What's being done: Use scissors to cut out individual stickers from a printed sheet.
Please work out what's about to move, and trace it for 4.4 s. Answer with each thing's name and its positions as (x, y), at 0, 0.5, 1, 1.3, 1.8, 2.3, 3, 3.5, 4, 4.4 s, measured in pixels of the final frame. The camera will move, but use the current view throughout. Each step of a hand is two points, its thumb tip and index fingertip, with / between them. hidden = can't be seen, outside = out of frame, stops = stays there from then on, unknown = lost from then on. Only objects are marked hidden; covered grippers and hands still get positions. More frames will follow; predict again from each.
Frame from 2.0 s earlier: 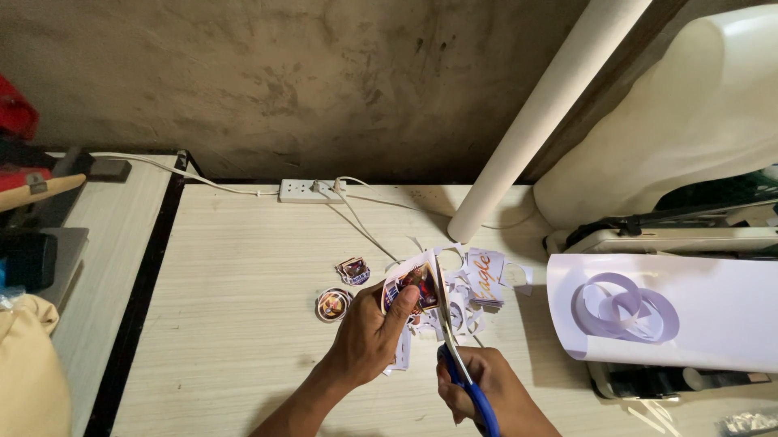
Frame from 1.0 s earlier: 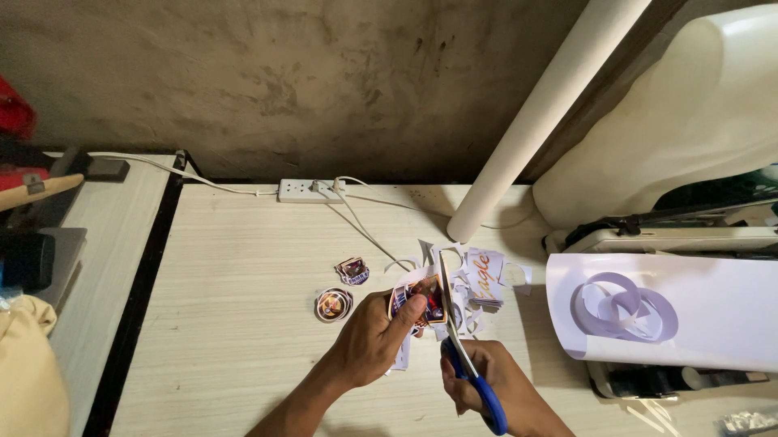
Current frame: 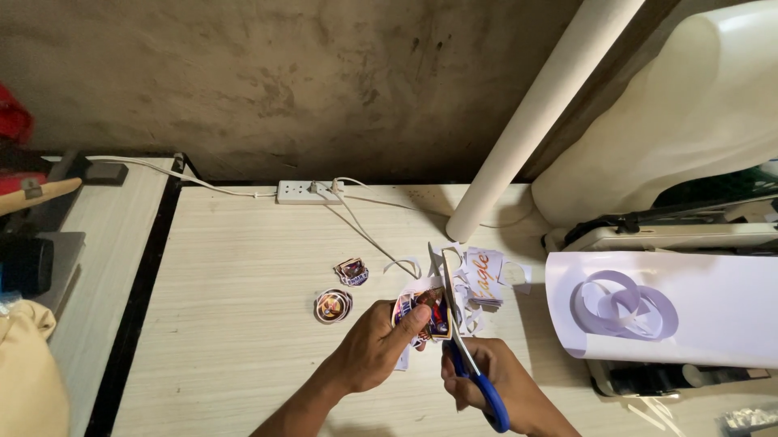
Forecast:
purple NMR logo sticker: (423, 312) (426, 315) (422, 318) (421, 306) (412, 291) (415, 291) (416, 291) (417, 291) (425, 298) (426, 303)
left hand: (424, 309)/(424, 343) (427, 312)/(419, 350) (425, 316)/(410, 347) (412, 319)/(436, 307) (412, 296)/(430, 313) (414, 295)/(427, 313) (417, 296)/(426, 320) (419, 296)/(429, 317) (425, 303)/(431, 329) (425, 306)/(438, 333)
right hand: (447, 385)/(452, 379) (453, 382)/(452, 374) (470, 392)/(475, 382) (457, 383)/(452, 370) (430, 376)/(434, 368) (446, 386)/(448, 373) (463, 395)/(469, 387) (466, 396)/(472, 388) (464, 396)/(463, 379) (460, 401)/(456, 385)

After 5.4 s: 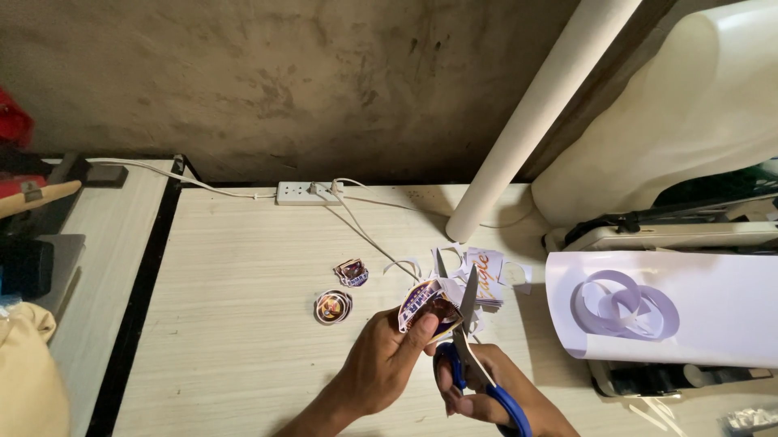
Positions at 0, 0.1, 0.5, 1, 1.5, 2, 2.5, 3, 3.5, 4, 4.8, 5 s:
blue-handled scissors: (467, 354) (466, 354) (460, 349) (467, 338) (465, 343) (465, 343) (471, 346) (473, 351) (478, 354) (479, 356) (472, 351) (472, 353)
purple NMR logo sticker: (429, 310) (429, 313) (429, 311) (425, 303) (432, 311) (435, 313) (428, 301) (426, 293) (431, 296) (432, 296) (437, 303) (438, 307)
left hand: (431, 317)/(440, 333) (430, 319)/(436, 344) (430, 314)/(445, 336) (426, 307)/(439, 330) (440, 320)/(450, 345) (446, 321)/(462, 329) (425, 308)/(444, 300) (421, 295)/(433, 302) (424, 294)/(413, 319) (425, 295)/(412, 320) (434, 303)/(427, 326) (433, 308)/(450, 312)
right hand: (459, 404)/(441, 380) (457, 406)/(436, 376) (444, 393)/(434, 367) (466, 390)/(464, 378) (448, 387)/(441, 359) (446, 384)/(443, 367) (466, 392)/(469, 383) (473, 399)/(480, 393) (486, 406)/(495, 397) (483, 405)/(497, 396) (470, 408)/(474, 389) (470, 408)/(466, 390)

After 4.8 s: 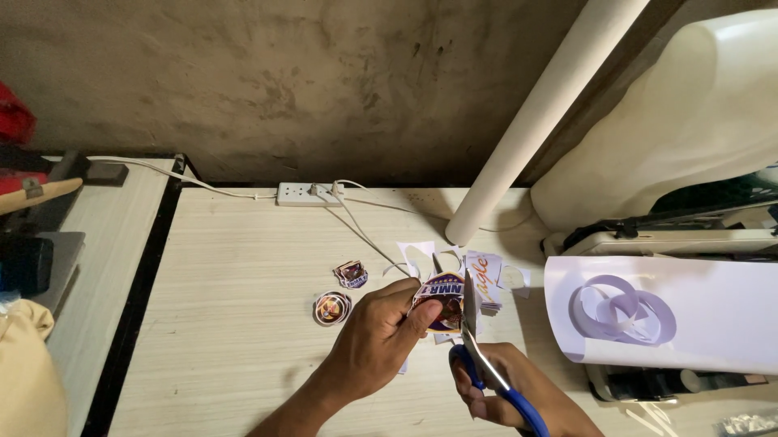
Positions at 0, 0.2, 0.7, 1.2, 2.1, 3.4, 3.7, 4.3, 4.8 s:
purple NMR logo sticker: (440, 303) (442, 308) (442, 312) (442, 308) (443, 307) (438, 334) (454, 340) (468, 342) (460, 340)
left hand: (437, 304)/(429, 326) (437, 308)/(453, 313) (437, 317)/(456, 310) (439, 310)/(455, 317) (439, 310)/(459, 306) (439, 302)/(433, 319) (443, 310)/(437, 332) (450, 320)/(436, 341) (442, 315)/(431, 329)
right hand: (471, 408)/(475, 390) (471, 409)/(467, 391) (457, 409)/(456, 388) (470, 401)/(473, 390) (456, 393)/(464, 392) (455, 409)/(452, 394) (454, 405)/(452, 390) (447, 396)/(440, 325) (451, 395)/(449, 384)

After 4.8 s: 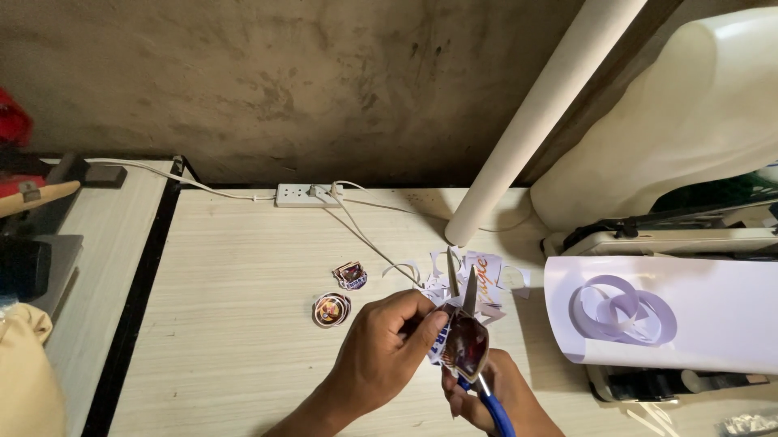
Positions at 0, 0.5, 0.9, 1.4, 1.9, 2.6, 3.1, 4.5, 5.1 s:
blue-handled scissors: (473, 362) (473, 358) (473, 355) (473, 354) (464, 343) (469, 342) (473, 338) (481, 344) (475, 349)
purple NMR logo sticker: (461, 341) (447, 338) (441, 337) (447, 334) (436, 308) (436, 310) (433, 308) (427, 312) (439, 320)
left hand: (443, 316)/(432, 331) (439, 307)/(425, 317) (439, 307)/(424, 314) (443, 304)/(429, 318) (433, 308)/(448, 312) (434, 304)/(450, 297) (432, 301)/(426, 327) (428, 303)/(418, 329) (438, 314)/(435, 334)
right hand: (452, 397)/(450, 385) (468, 402)/(469, 390) (473, 403)/(477, 396) (466, 397)/(470, 393) (438, 380)/(438, 371) (452, 381)/(452, 373) (476, 391)/(477, 379) (491, 404)/(498, 388) (474, 406)/(470, 390)

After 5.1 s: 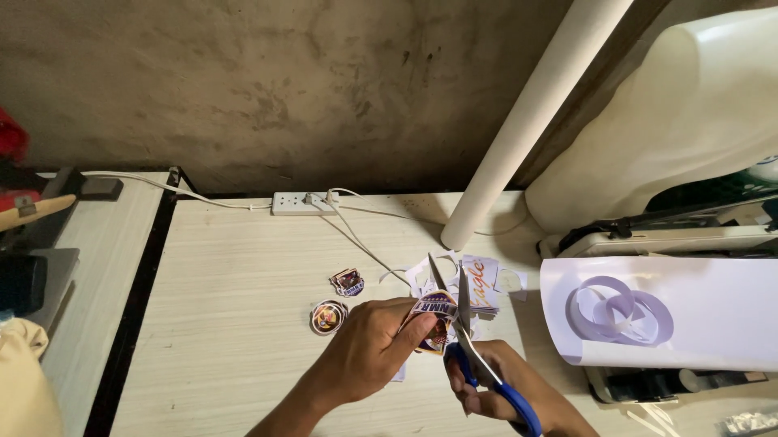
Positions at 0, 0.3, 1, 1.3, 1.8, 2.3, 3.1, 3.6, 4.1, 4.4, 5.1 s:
blue-handled scissors: (469, 348) (472, 349) (480, 337) (488, 321) (495, 301) (444, 298) (432, 319) (405, 305) (400, 279) (388, 280) (421, 306)
purple NMR logo sticker: (433, 320) (441, 321) (459, 308) (469, 291) (443, 302) (400, 321) (393, 327) (374, 326) (366, 294) (357, 294) (352, 284)
left hand: (432, 314)/(429, 335) (439, 314)/(452, 313) (456, 306)/(468, 317) (466, 287)/(471, 309) (443, 299)/(444, 319) (375, 316)/(388, 320) (374, 332)/(380, 340) (357, 307)/(357, 319) (346, 290)/(354, 296) (336, 282)/(349, 279) (335, 300)/(329, 303)
right hand: (469, 405)/(466, 389) (459, 398)/(457, 385) (460, 374)/(457, 364) (468, 351)/(465, 350) (469, 315)/(463, 307) (413, 318)/(414, 306) (403, 329)/(408, 322) (381, 323)/(385, 315) (380, 287)/(385, 282) (369, 290)/(372, 286) (406, 323)/(411, 321)

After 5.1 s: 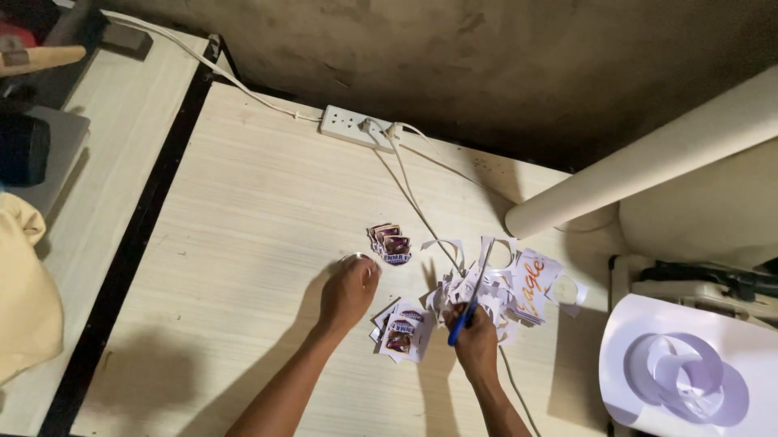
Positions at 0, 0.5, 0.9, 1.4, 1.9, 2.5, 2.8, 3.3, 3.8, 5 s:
blue-handled scissors: (472, 301) (441, 323) (451, 324) (447, 322) (443, 324) (444, 325) (440, 322) (440, 328) (445, 318) (483, 339)
left hand: (381, 271)/(372, 271) (400, 336)/(386, 334) (404, 353)/(388, 340) (403, 349)/(386, 341) (408, 345)/(391, 338) (409, 347)/(390, 338) (406, 349)/(388, 341) (401, 355)/(385, 350) (409, 347)/(393, 338) (419, 333)/(426, 341)
right hand: (449, 314)/(454, 313) (431, 341)/(437, 332) (434, 337)/(441, 338) (433, 338)/(435, 337) (427, 340)/(431, 337) (427, 343)/(432, 339) (422, 341)/(431, 336) (423, 346)/(432, 338) (431, 334)/(434, 335) (460, 361)/(455, 351)

